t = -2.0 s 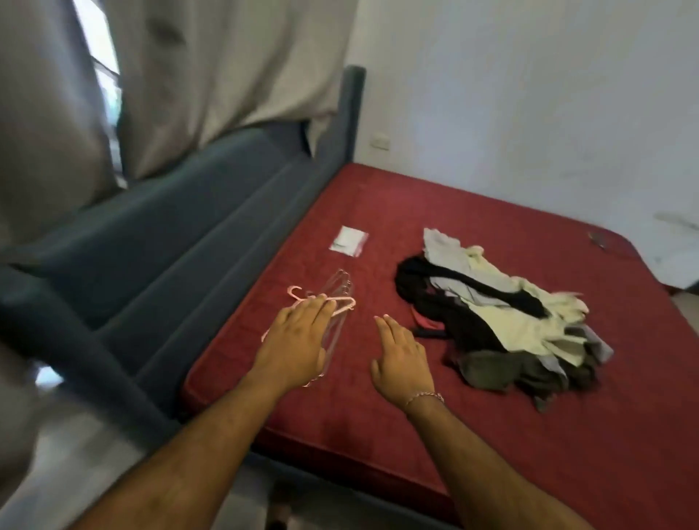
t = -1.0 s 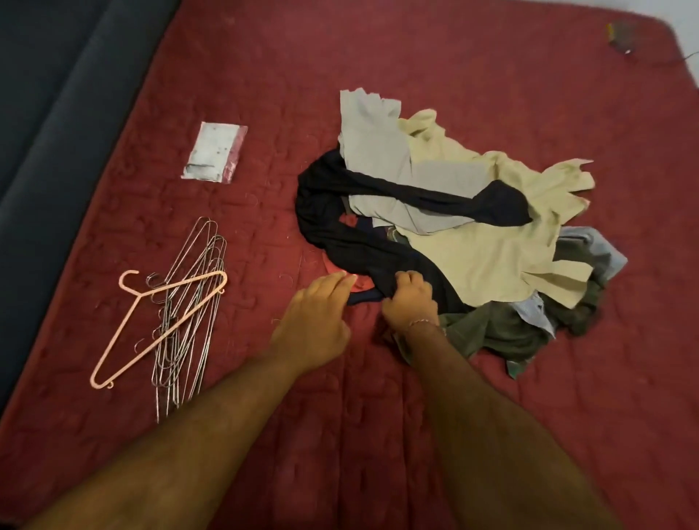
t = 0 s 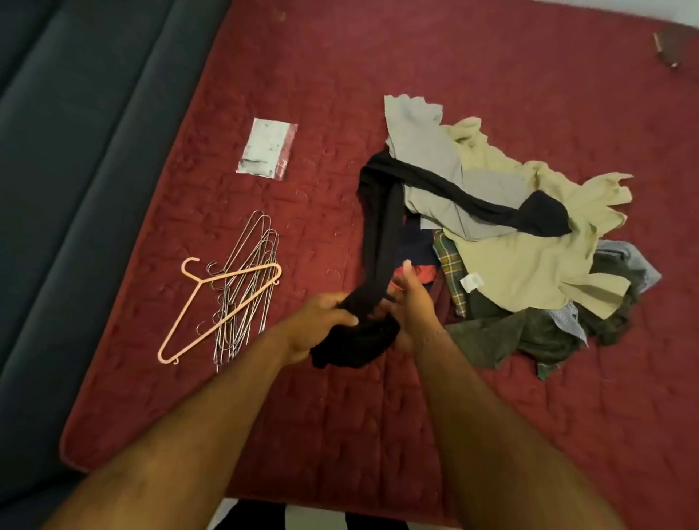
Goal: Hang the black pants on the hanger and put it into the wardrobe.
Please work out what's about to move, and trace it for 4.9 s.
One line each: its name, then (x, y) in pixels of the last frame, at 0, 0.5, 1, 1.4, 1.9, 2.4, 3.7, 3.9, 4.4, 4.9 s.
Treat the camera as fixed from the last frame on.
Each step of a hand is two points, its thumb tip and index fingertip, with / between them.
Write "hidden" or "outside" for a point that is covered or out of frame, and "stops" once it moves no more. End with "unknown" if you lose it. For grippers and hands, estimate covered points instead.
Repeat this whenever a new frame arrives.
black pants: (380, 240) (300, 252) (234, 289) (252, 276) (261, 279) (168, 285) (300, 173) (310, 194) (316, 156) outside
left hand: (354, 327)/(371, 316) (206, 247)/(256, 275) (187, 384)/(230, 361) (150, 288)/(192, 313) (77, 181)/(83, 165) outside unknown
right hand: (399, 265)/(377, 276) (201, 306)/(191, 306) (210, 284)/(205, 288) (153, 241)/(162, 225) (264, 253)/(248, 256) (171, 173)/outside unknown

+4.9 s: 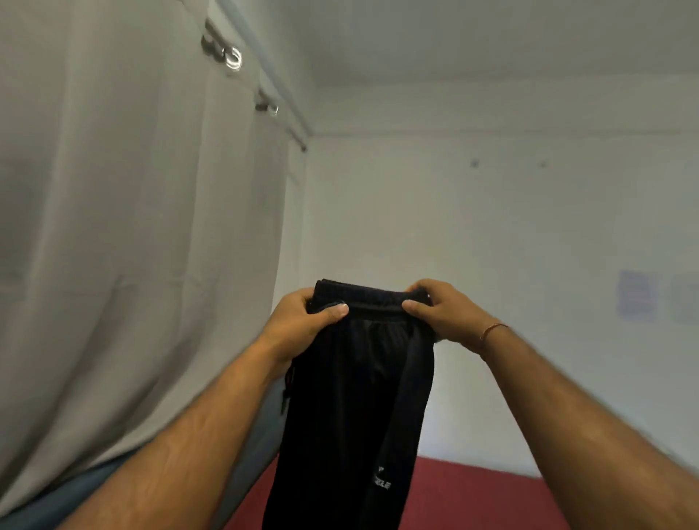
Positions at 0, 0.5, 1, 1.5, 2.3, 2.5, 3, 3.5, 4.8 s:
black pants: (349, 410) (395, 217) (402, 284) (361, 394) outside outside outside stops
left hand: (346, 309)/(344, 301) (364, 51)/(362, 73) (368, 161)/(364, 181) (349, 297)/(349, 290) outside outside outside outside outside
right hand: (403, 301)/(403, 300) (477, 80)/(469, 65) (445, 179)/(440, 180) (407, 308)/(406, 298) outside outside outside outside outside

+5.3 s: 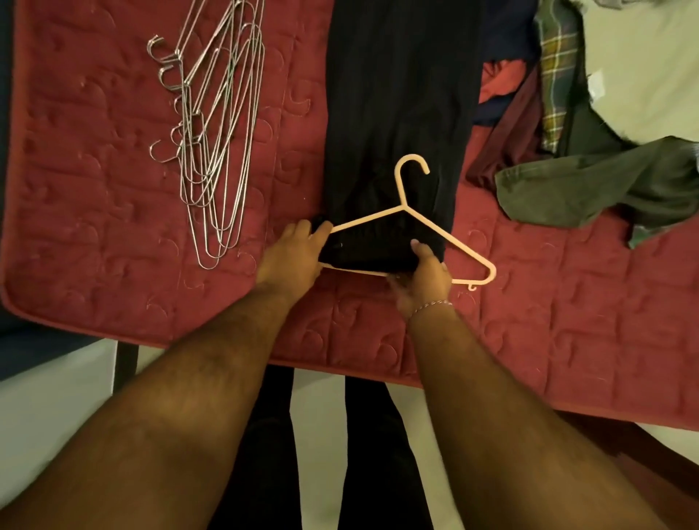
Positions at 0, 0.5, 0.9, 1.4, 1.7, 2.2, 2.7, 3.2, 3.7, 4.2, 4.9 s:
black pants: (402, 109) (397, 112) (387, 129) (389, 107) (389, 104) outside hidden hidden hidden hidden hidden
peach plastic hanger: (402, 238) (395, 172) (410, 79) outside outside outside hidden hidden hidden hidden hidden
left hand: (318, 269)/(324, 224) (304, 203)/(302, 171) (298, 99)/(300, 71) (303, 41)/outside (308, 40)/(308, 9) outside unknown
right hand: (404, 244)/(412, 247) (397, 282)/(410, 270) (381, 302)/(390, 293) (380, 299)/(389, 292) (380, 299)/(388, 294) (461, 234)/(490, 228) unknown

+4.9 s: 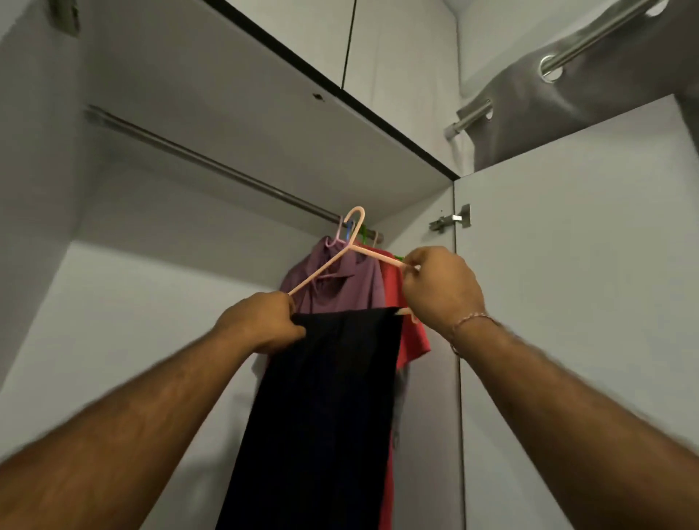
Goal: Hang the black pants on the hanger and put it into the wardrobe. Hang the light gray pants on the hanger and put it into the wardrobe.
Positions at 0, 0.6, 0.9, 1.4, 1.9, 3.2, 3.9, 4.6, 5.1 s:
black pants: (322, 421) (302, 348) (301, 352) (295, 363) hidden hidden hidden hidden hidden
peach plastic hanger: (349, 273) (330, 254) (323, 264) (320, 262) hidden hidden hidden hidden hidden
left hand: (301, 330)/(291, 325) (334, 301)/(316, 293) (330, 304)/(315, 299) (371, 366)/(373, 331) unknown
right hand: (411, 267)/(401, 275) (353, 239)/(352, 239) (346, 248)/(349, 246) (384, 331)/(390, 299) unknown

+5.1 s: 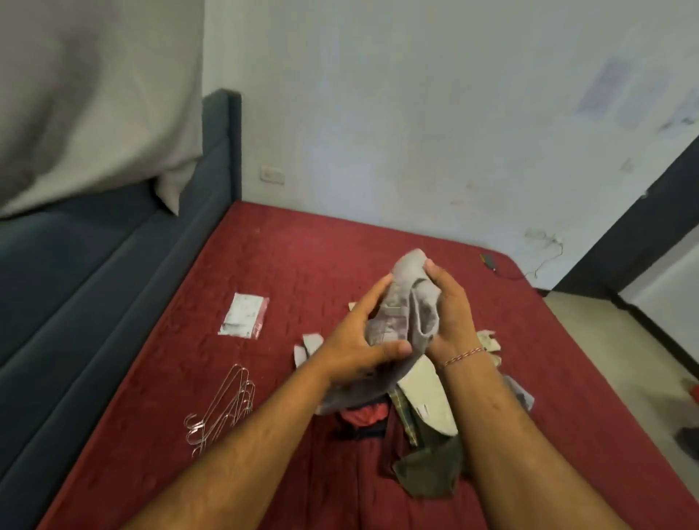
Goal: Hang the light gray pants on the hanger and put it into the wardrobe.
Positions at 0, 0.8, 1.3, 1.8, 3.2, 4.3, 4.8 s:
light gray pants: (393, 328) (413, 198) (454, 198) (479, 104) (395, 172) (335, 416) (335, 416)
bunch of wire hangers: (224, 410) (224, 410) (224, 410) (224, 410) (224, 410) (224, 410) (217, 451)
left hand: (413, 337)/(390, 282) (389, 42)/(382, 65) outside/(565, 34) outside (392, 147)/(406, 147) outside outside
right hand: (417, 263)/(393, 271) (583, 99)/(565, 113) outside/(545, 25) outside (463, 167)/(452, 147) outside outside/(195, 528)

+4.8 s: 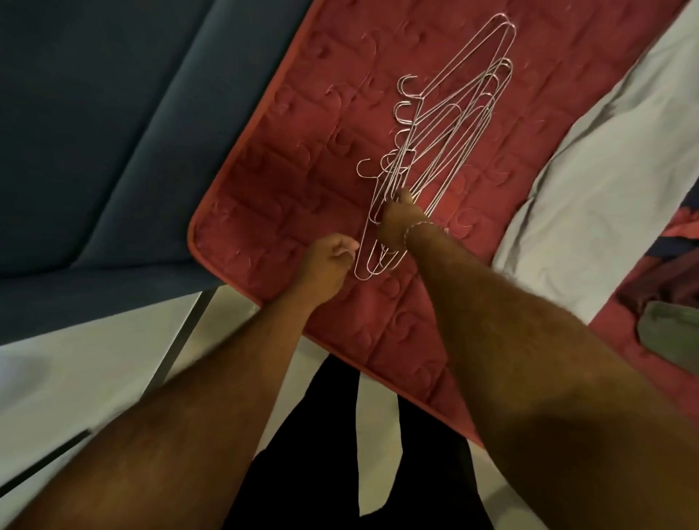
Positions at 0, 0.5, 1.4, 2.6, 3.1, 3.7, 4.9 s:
bunch of wire hangers: (431, 153) (434, 144) (426, 159) (391, 166) (397, 169) (397, 166) (403, 162)
left hand: (346, 255)/(357, 249) (360, 259)/(371, 253) (370, 252)/(358, 237) (374, 201)/(386, 225) (381, 253)/(344, 227) (384, 270)/(356, 235) (397, 209)/(374, 178)
right hand: (379, 231)/(379, 223) (401, 223)/(389, 221) (383, 247)/(380, 234) (378, 234)/(369, 220) (412, 231)/(422, 215) (385, 234)/(380, 216) (446, 241)/(467, 260)

